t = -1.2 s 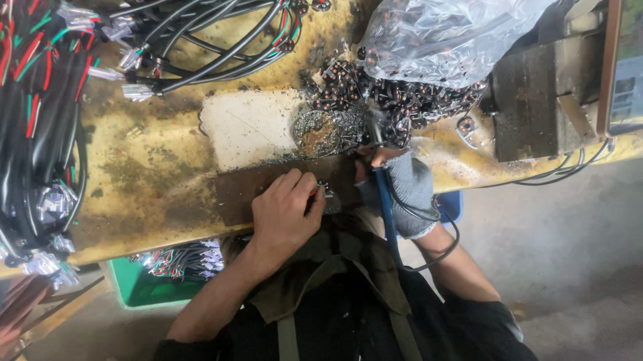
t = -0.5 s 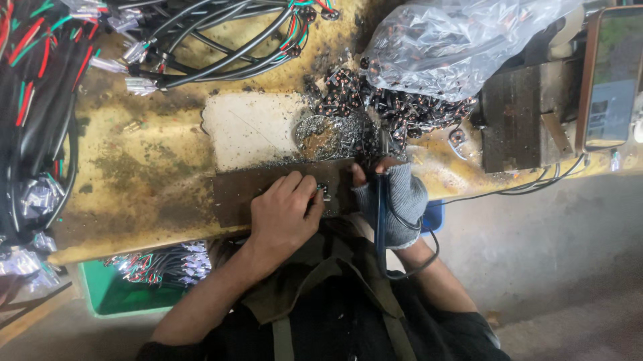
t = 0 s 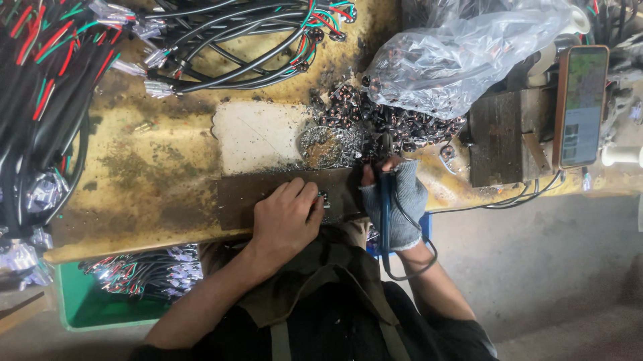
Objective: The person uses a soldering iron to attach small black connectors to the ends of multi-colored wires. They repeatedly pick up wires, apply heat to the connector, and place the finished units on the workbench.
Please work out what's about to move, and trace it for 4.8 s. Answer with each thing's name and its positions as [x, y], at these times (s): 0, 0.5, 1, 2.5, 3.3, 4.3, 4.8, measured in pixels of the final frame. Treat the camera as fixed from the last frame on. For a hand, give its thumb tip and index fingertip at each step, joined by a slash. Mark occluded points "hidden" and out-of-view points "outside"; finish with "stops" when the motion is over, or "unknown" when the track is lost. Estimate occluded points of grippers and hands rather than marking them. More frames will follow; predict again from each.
blue-handled soldering iron: [385, 199] [387, 209] [402, 199] [354, 215] [372, 219] [362, 211] [360, 222]
black cable with red and green wires: hidden hidden hidden hidden [317, 220] [294, 206] [291, 215]
left hand: [321, 201]/[312, 198] [321, 202]/[311, 201] [319, 202]/[310, 202] [122, 147]/[85, 124] [305, 241]/[299, 235] [314, 200]/[308, 195] [317, 208]/[311, 203]
right hand: [367, 167]/[387, 166] [387, 205]/[380, 187] [373, 188]/[400, 173] [318, 197]/[347, 192] [336, 208]/[361, 196] [326, 204]/[353, 189] [321, 209]/[348, 197]

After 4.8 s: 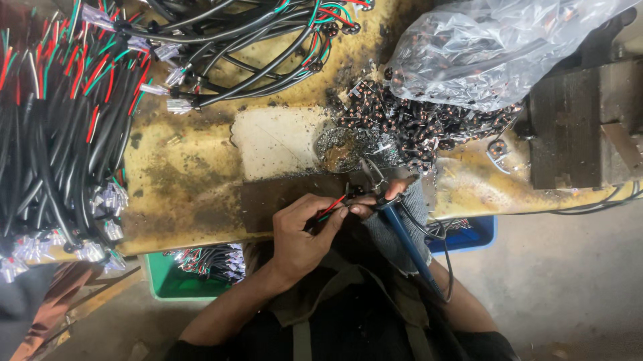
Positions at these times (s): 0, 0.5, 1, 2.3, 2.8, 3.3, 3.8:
blue-handled soldering iron: [397, 223] [402, 223] [388, 231] [421, 237] [422, 242] [414, 240] [416, 240]
black cable with red and green wires: [320, 216] [304, 194] [316, 211] [331, 198] stops
small black connector: [355, 192] [352, 193] [345, 205] [348, 200] stops
left hand: [343, 209]/[337, 204] [324, 184]/[317, 183] [339, 204]/[331, 202] [350, 199]/[339, 193] stops
right hand: [355, 207]/[384, 195] [364, 203]/[390, 193] [360, 219]/[384, 200] [390, 207]/[396, 208] [391, 211]/[400, 207] [387, 210]/[395, 208] [384, 209]/[394, 208]

